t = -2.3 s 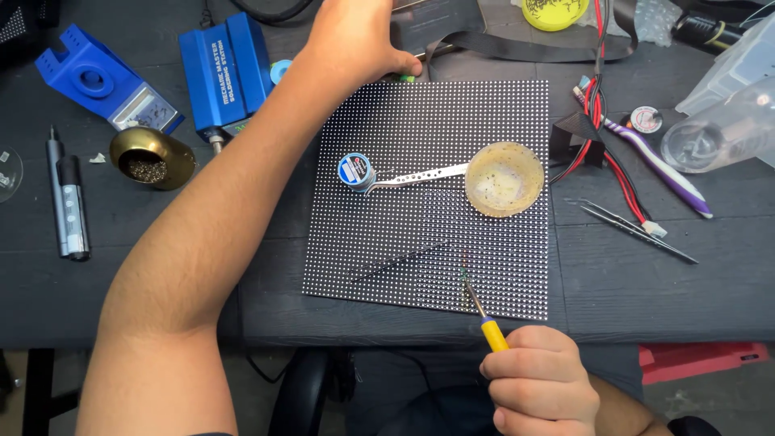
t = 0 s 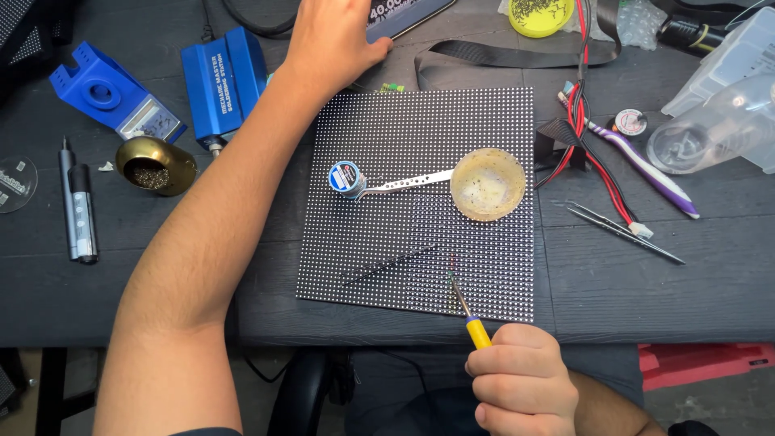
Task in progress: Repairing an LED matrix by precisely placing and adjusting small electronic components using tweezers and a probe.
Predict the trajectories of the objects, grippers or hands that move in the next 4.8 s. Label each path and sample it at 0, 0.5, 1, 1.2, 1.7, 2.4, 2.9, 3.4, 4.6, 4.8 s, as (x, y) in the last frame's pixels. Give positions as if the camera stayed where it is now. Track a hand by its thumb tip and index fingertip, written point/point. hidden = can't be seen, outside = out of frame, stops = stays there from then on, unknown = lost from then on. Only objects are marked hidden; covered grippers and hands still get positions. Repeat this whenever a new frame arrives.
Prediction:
gold-edged smartphone: (402, 12) (405, 12) (407, 11) (406, 11) (410, 13) outside (723, 43) (723, 87) (743, 96) (759, 106)
yellow and blue soldering iron: (478, 334) (477, 334) (477, 335) (477, 336) (477, 336) (485, 336) (517, 343) (523, 346) (515, 339) (519, 339)
clear spray bottle: (712, 130) (712, 130) (712, 130) (712, 130) (712, 130) (712, 130) (712, 130) (712, 130) (712, 130) (739, 165)
left hand: (384, 40)/(362, 12) (372, 37)/(360, 15) (367, 32)/(365, 11) (373, 33)/(360, 15) (378, 34)/(375, 10) (411, 14)/outside (654, 60)/(680, 25) (691, 95)/(711, 66) (732, 124)/(766, 75) (753, 135)/(770, 69)
right hand: (477, 405)/(491, 412) (478, 406)/(491, 412) (476, 407)/(491, 413) (479, 411)/(490, 412) (480, 409)/(486, 413) (477, 414)/(492, 415) (542, 423)/(540, 425) (554, 422)/(545, 421) (539, 405)/(544, 418) (545, 408)/(549, 421)

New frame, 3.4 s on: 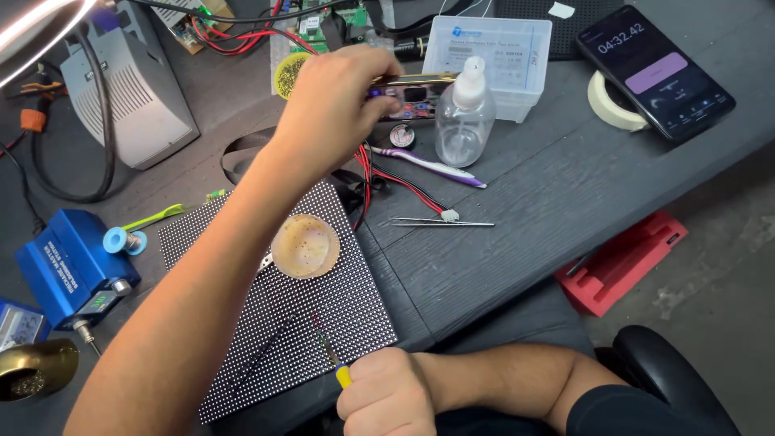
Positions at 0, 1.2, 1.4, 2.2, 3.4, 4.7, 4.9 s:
gold-edged smartphone: (406, 97) (430, 93) (445, 94) (464, 96) (442, 101) (426, 141) (426, 141)
yellow and blue soldering iron: (344, 378) (338, 374) (339, 374) (334, 376) (332, 377) (317, 389) (325, 392)
clear spray bottle: (464, 119) (464, 119) (494, 125) (531, 128) (539, 139) stops
left hand: (398, 108)/(392, 85) (441, 113)/(434, 72) (459, 114)/(436, 67) (495, 107)/(442, 71) (416, 105)/(415, 79) (251, 350)/(225, 339) (244, 386)/(236, 356)
right hand: outside/(395, 431) (356, 429)/(392, 429) (358, 429)/(395, 429) (354, 435)/(393, 433) outside outside outside

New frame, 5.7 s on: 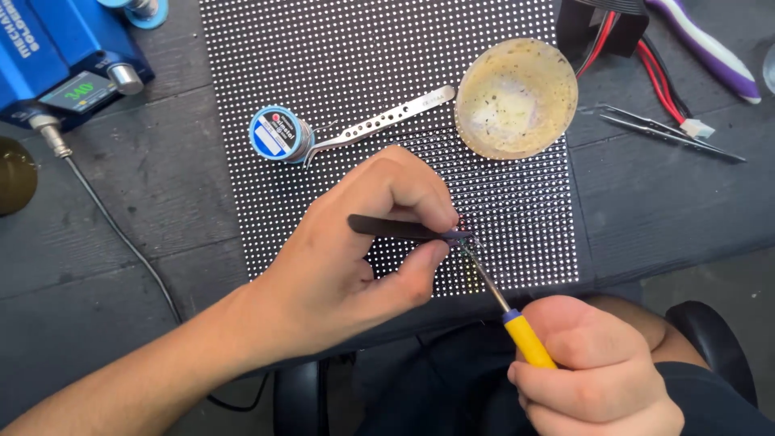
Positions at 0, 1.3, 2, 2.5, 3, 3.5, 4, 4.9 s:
yellow and blue soldering iron: (529, 343) (523, 340) (524, 337) (525, 335) (528, 337) (524, 336) (526, 339) (518, 330)
black tweezers: (402, 228) (448, 268) (446, 273) (446, 274) (447, 273) (445, 273) (447, 270) (433, 321)
left hand: (439, 243)/(441, 226) (456, 260)/(479, 242) (451, 262)/(473, 249) (445, 256)/(473, 249) (451, 256)/(474, 248) (448, 256)/(471, 247) (450, 255)/(474, 248) (434, 366)/(468, 306)
right hand: (547, 327)/(546, 337) (553, 308)/(549, 347) (544, 324)/(542, 380) (531, 324)/(548, 397) (544, 316)/(553, 399) (547, 314)/(547, 380) (565, 321)/(562, 367) (544, 407)/(515, 395)

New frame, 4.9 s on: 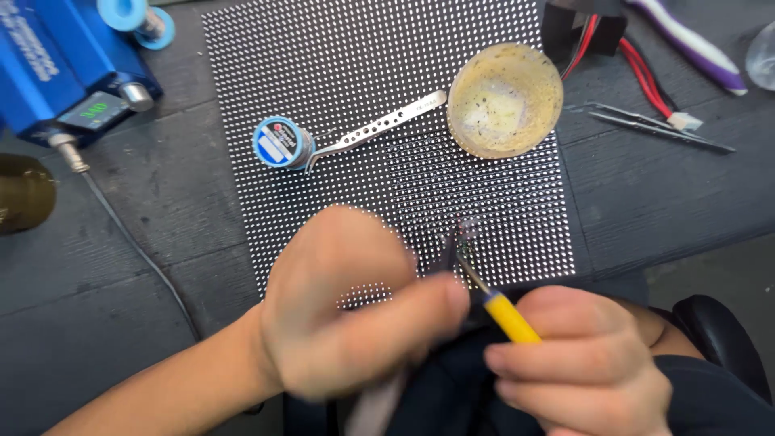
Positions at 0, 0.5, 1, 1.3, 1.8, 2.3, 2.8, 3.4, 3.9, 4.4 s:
yellow and blue soldering iron: (512, 321) (526, 299) (498, 344) (509, 301) (499, 276) (502, 275) (452, 307) (458, 354) (462, 363) (467, 361)
black tweezers: (424, 309) (611, 408) outside hidden outside outside (703, 267) (661, 244) (587, 231) (570, 240)
clear spray bottle: (762, 55) (762, 55) (762, 55) (762, 55) outside outside outside hidden hidden hidden
left hand: (422, 348)/(456, 293) outside (487, 434)/(511, 423) (500, 377)/(513, 399) (479, 357)/(503, 356) (467, 406)/(475, 375) (455, 402)/(462, 337) (459, 379)/(470, 380) (447, 392)/(475, 390) (450, 389)/(480, 389)
right hand: (538, 394)/(512, 384) outside outside unknown

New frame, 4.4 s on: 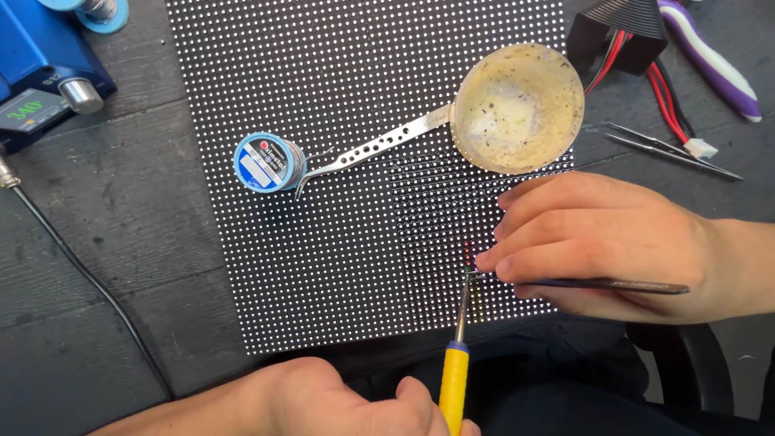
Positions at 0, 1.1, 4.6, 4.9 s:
yellow and blue soldering iron: (453, 388) (455, 390) hidden (422, 262)
black tweezers: (587, 282) (603, 267) hidden hidden
right hand: (534, 296)/(503, 272) (544, 282)/(512, 264) (673, 300)/(629, 254) (627, 366)/(596, 324)

